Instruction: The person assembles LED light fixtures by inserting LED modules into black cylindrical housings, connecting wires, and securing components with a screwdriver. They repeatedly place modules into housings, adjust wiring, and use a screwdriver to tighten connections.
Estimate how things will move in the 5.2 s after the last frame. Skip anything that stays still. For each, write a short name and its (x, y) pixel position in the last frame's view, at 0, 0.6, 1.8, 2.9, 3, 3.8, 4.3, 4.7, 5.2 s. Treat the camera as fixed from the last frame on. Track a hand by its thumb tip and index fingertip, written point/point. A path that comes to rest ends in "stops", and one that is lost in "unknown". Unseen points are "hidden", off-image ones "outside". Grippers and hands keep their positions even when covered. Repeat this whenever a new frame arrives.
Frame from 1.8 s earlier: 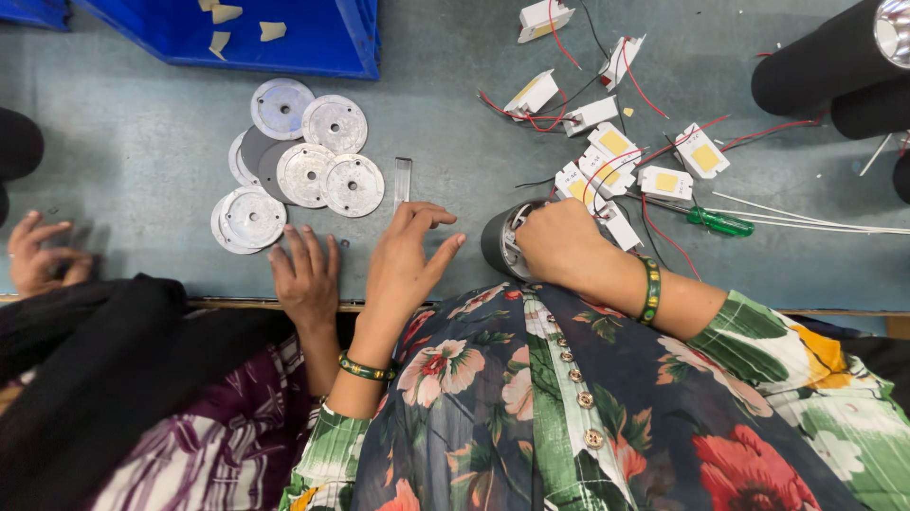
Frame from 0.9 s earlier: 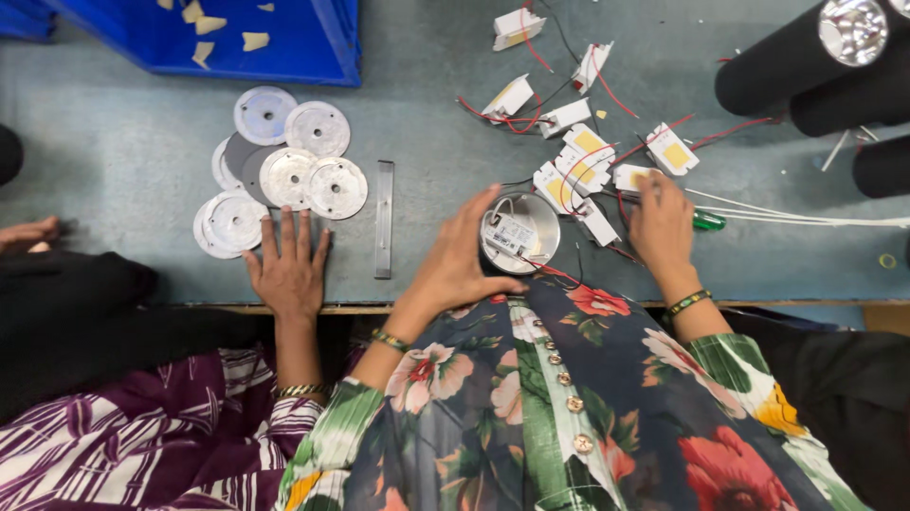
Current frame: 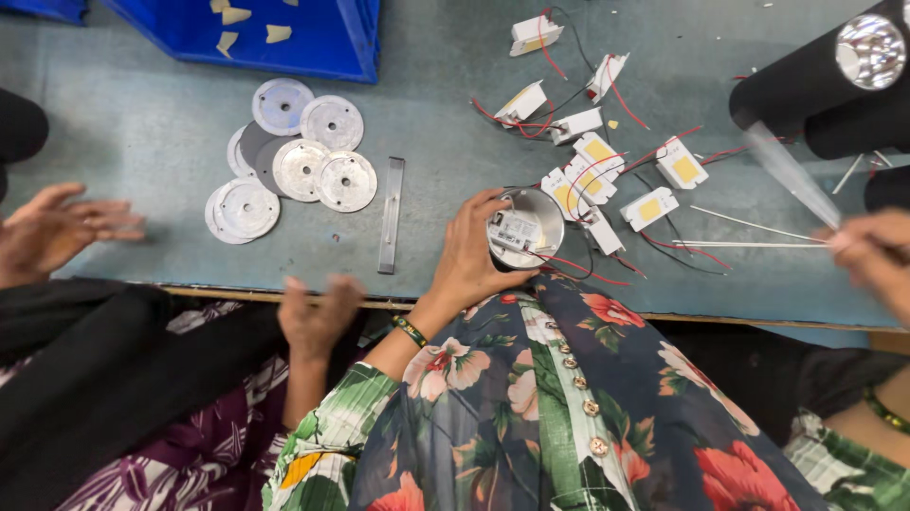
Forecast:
black cylindrical housing with driver: (522, 231) (537, 224) (540, 223) (532, 224) (533, 224) (526, 225) (523, 210) (370, 122) (114, 71)
green-handled screwdriver: (803, 187) (582, 207) (592, 212) (589, 185) (587, 211) (706, 229) (731, 172) (714, 190) (715, 190)
left hand: (529, 274)/(499, 201) (548, 269)/(520, 188) (553, 265)/(527, 187) (539, 266)/(516, 188) (538, 265)/(515, 188) (529, 278)/(518, 208) (524, 248)/(513, 210) (396, 159)/(339, 129) (170, 88)/(120, 88)
right hand: (822, 242)/(815, 237) (578, 205)/(567, 202) (610, 197)/(610, 224) (588, 171)/(589, 202) (613, 179)/(607, 206) (723, 178)/(707, 210) (716, 134)/(718, 145) (702, 163)/(734, 152) (738, 189)/(768, 179)

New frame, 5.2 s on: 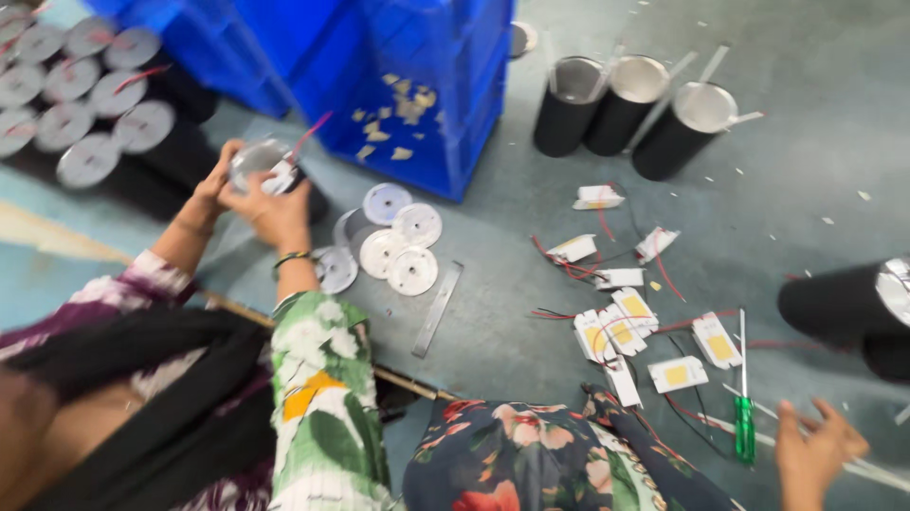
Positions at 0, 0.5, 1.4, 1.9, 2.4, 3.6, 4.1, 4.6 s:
black cylindrical housing with driver: (274, 177) (347, 289) stops
black cylindrical housing: (569, 105) (569, 105) (534, 216) (562, 363) stops
white LED driver module with wires: (621, 382) (621, 382) (612, 391) (687, 352) (681, 357) (638, 381) (627, 379) (627, 378)
left hand: (306, 180)/(273, 174) (401, 181)/(377, 164) (515, 239)/(515, 227) (519, 391)/(536, 387) (597, 399)/(599, 384) (599, 403)/(591, 398) (599, 404)/(588, 395) (603, 399)/(594, 390)
right hand: (783, 398)/(819, 399) (711, 377)/(723, 367) (611, 402)/(612, 383) (706, 358)/(670, 332) (674, 381)/(671, 341) (617, 401)/(647, 359) stops

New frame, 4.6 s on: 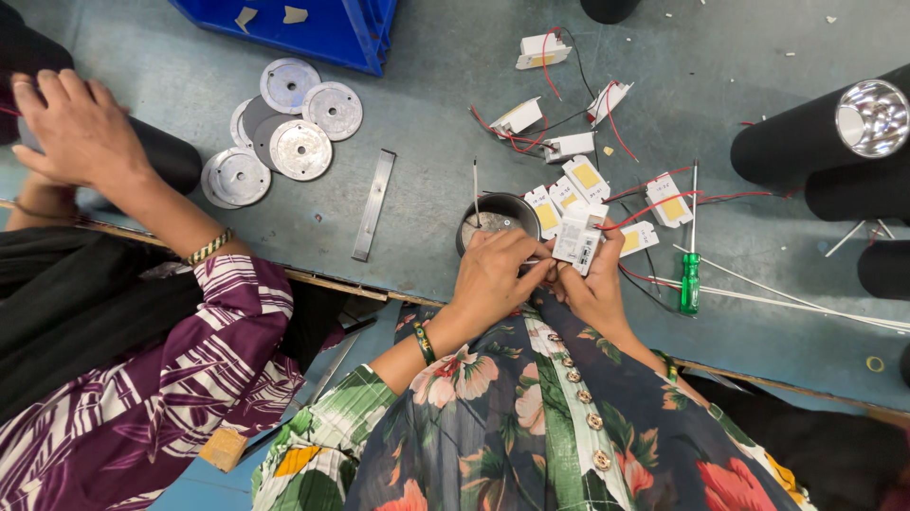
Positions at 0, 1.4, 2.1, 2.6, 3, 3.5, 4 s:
white LED driver module with wires: (576, 240) (582, 230) (579, 226) (574, 206) (538, 188) (557, 194) (551, 195)
left hand: (553, 265)/(544, 257) (546, 252)/(540, 245) (550, 249)/(542, 241) (547, 236)/(542, 231) (520, 204)/(520, 185) (532, 213)/(529, 204) (529, 218)/(525, 212)
right hand: (564, 263)/(592, 220) (569, 255)/(592, 209) (566, 251)/(595, 203) (573, 238)/(584, 189) (539, 219)/(549, 170) (557, 212)/(555, 173) (548, 217)/(548, 182)

